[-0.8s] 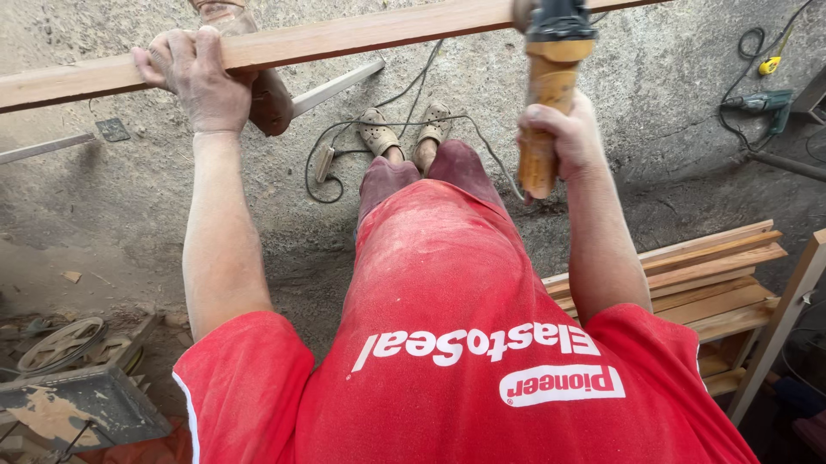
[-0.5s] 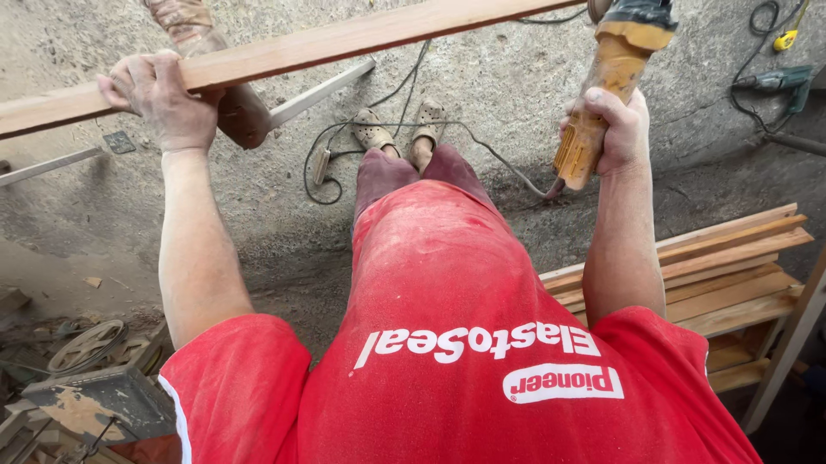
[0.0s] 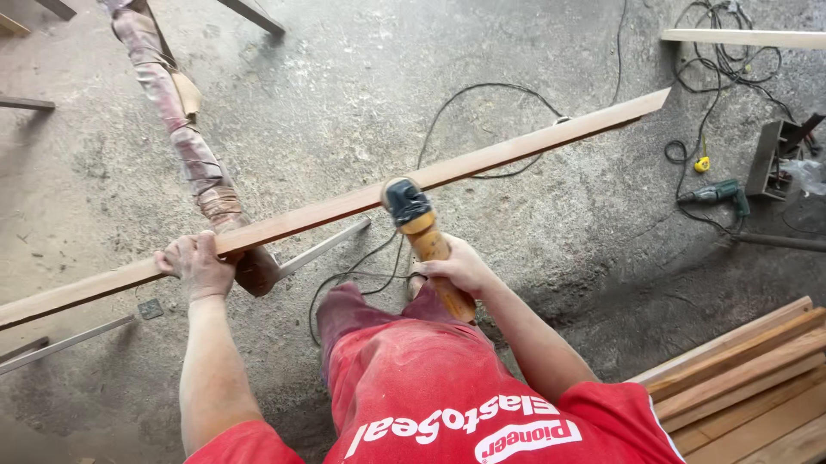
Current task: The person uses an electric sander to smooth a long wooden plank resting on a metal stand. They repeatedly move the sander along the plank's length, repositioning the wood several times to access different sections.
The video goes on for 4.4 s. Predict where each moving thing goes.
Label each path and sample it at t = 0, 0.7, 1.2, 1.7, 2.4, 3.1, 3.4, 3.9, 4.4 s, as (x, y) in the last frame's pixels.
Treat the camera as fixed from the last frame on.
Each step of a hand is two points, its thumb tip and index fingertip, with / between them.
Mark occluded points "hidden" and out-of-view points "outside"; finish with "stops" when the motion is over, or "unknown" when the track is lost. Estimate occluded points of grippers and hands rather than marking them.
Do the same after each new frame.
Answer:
yellow and black electric sander: (426, 245) (352, 296) (193, 321) (211, 314) (208, 315) (201, 313) (237, 302) (214, 310) (173, 327)
long wooden plank: (245, 237) (221, 239) (197, 244) (192, 249) (195, 248) (190, 249) (200, 242) (199, 246) (184, 248)
left hand: (227, 253)/(216, 240) (189, 264)/(173, 222) (108, 280)/(85, 271) (103, 284)/(83, 275) (113, 283)/(82, 275) (114, 285)/(78, 274) (111, 283)/(79, 273) (113, 284)/(80, 273) (114, 282)/(83, 267)
right hand: (423, 265)/(421, 244) (338, 317)/(346, 297) (179, 351)/(196, 324) (194, 340)/(214, 316) (188, 340)/(214, 317) (184, 342)/(206, 316) (210, 325)/(235, 302) (195, 334)/(217, 309) (160, 356)/(177, 327)

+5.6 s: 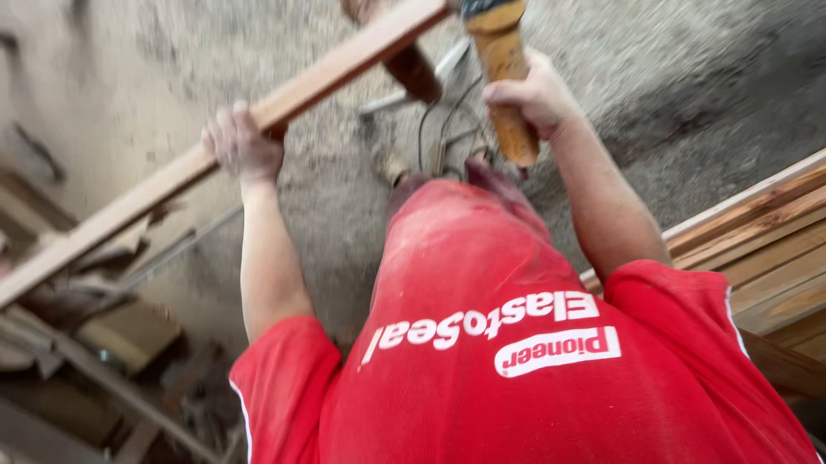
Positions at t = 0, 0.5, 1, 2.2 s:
yellow and black electric sander: (502, 64) (426, 108) (538, 53) (443, 87)
long wooden plank: (368, 45) (366, 70) (378, 57) (379, 62)
right hand: (483, 104)/(485, 76) (423, 146)/(423, 114) (512, 68)/(521, 47) (440, 121)/(438, 89)

